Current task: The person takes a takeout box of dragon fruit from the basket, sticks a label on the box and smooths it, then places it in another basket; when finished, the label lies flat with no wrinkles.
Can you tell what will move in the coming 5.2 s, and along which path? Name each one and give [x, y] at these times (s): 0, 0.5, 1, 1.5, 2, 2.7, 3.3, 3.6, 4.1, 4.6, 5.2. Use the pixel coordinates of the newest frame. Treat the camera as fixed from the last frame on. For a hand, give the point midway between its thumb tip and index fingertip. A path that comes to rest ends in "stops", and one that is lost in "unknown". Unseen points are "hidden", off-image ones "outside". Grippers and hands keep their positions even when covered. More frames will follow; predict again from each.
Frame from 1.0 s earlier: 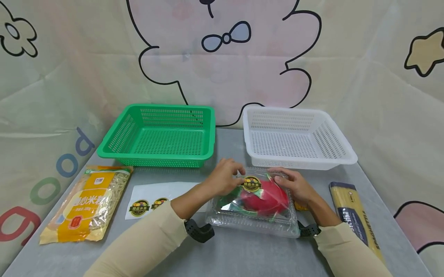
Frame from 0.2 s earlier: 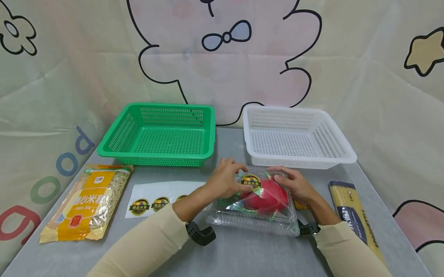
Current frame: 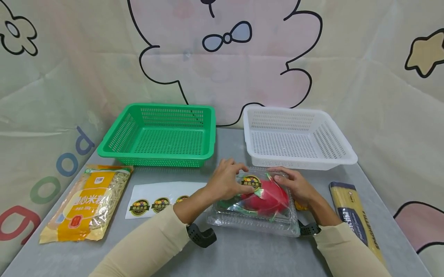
clear takeout box of dragon fruit: [255, 201] [255, 202] [255, 202] [255, 201] [255, 202] [257, 202] [258, 201] [259, 200] [257, 197] [256, 191] [250, 175]
left hand: [255, 182] [254, 176] [245, 166] [225, 158] [201, 152] [175, 144] [147, 136] [134, 131] [120, 131] [117, 135] [119, 141]
right hand: [275, 175] [275, 175] [277, 175] [277, 174] [278, 174] [281, 174] [281, 170] [283, 168] [283, 164] [282, 157] [276, 140]

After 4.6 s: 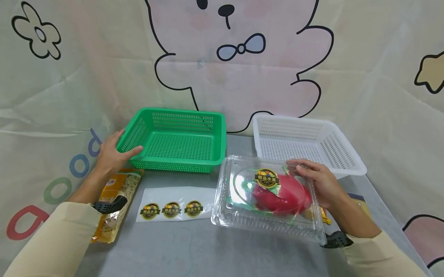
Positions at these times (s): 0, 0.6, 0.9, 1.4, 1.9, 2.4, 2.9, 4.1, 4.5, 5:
clear takeout box of dragon fruit: [268, 198] [263, 181] [257, 173] [243, 151] [218, 131] [205, 127] [191, 128] [179, 140] [176, 142] [173, 142]
right hand: [295, 164] [290, 148] [285, 139] [271, 119] [247, 103] [233, 101] [217, 105] [198, 119] [195, 123] [194, 121]

